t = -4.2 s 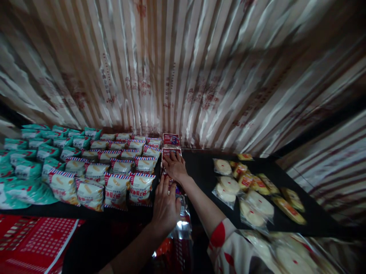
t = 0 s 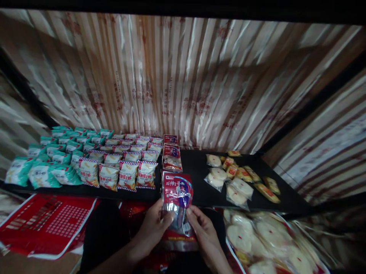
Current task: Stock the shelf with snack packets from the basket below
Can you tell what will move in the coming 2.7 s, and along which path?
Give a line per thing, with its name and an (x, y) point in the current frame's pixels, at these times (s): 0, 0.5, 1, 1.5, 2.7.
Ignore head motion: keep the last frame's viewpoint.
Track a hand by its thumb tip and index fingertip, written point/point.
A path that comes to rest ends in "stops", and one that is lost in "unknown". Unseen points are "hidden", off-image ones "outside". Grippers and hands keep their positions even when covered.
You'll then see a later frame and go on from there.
red and silver snack packet: (177, 204) (189, 174) (179, 148) (172, 145) (171, 145)
left hand: (177, 210)/(176, 205) (183, 177)/(183, 173) (177, 159)/(180, 151) (178, 158)/(180, 152) (179, 161)/(177, 155)
right hand: (187, 211)/(182, 213) (195, 170)/(195, 173) (185, 145)/(183, 147) (178, 143)/(178, 140) (177, 142)/(176, 142)

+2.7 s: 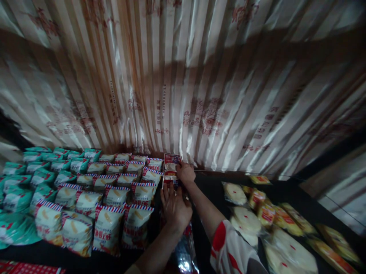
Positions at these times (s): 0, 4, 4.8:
left hand: (183, 200)/(181, 188) outside outside
right hand: (179, 165)/(179, 164) outside outside

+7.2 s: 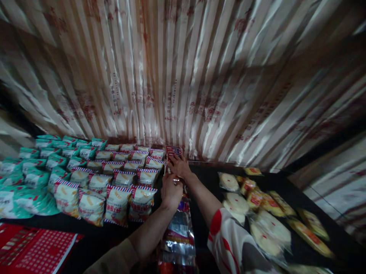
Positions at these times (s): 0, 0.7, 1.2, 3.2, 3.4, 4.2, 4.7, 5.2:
left hand: (177, 182)/(179, 177) (178, 186)/(180, 180) (180, 191)/(187, 190) (139, 258)/(139, 256) unknown

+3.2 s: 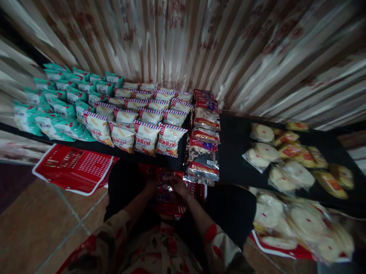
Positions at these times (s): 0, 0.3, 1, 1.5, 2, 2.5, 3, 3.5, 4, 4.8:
red and silver snack packet: (165, 186) (164, 187) (161, 188) (157, 198) (172, 204) (218, 222) (228, 193) (230, 157) (225, 131) (216, 123)

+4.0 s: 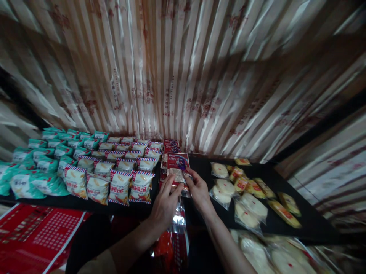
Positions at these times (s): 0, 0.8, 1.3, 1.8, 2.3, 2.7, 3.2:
red and silver snack packet: (178, 172) (174, 165) (173, 165) (172, 164) (172, 164) stops
left hand: (176, 194)/(184, 185) (170, 180)/(176, 174) (169, 182)/(176, 175) (167, 185)/(174, 178) (167, 192)/(173, 182) (171, 190)/(175, 183) (172, 192)/(180, 189)
right hand: (185, 173)/(184, 168) (181, 169)/(178, 167) (179, 165)/(177, 163) (164, 161)/(166, 153) (164, 163)/(165, 155) (164, 162)/(165, 155) (172, 163)/(170, 157)

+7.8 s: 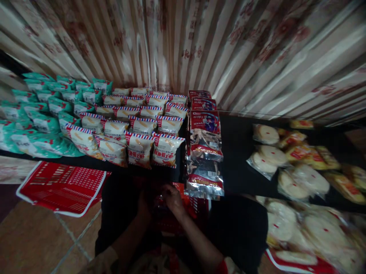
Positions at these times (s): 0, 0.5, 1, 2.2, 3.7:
red and silver snack packet: (160, 202) (149, 225) (144, 232) (245, 255) (218, 211)
left hand: (147, 190)/(151, 186) (147, 212)/(152, 212) (142, 243)/(142, 227) outside/(232, 258) (221, 227)/(210, 210)
right hand: (163, 191)/(160, 190) (167, 248)/(157, 259) (178, 266)/(175, 232) (276, 251)/(260, 213) (257, 248)/(237, 201)

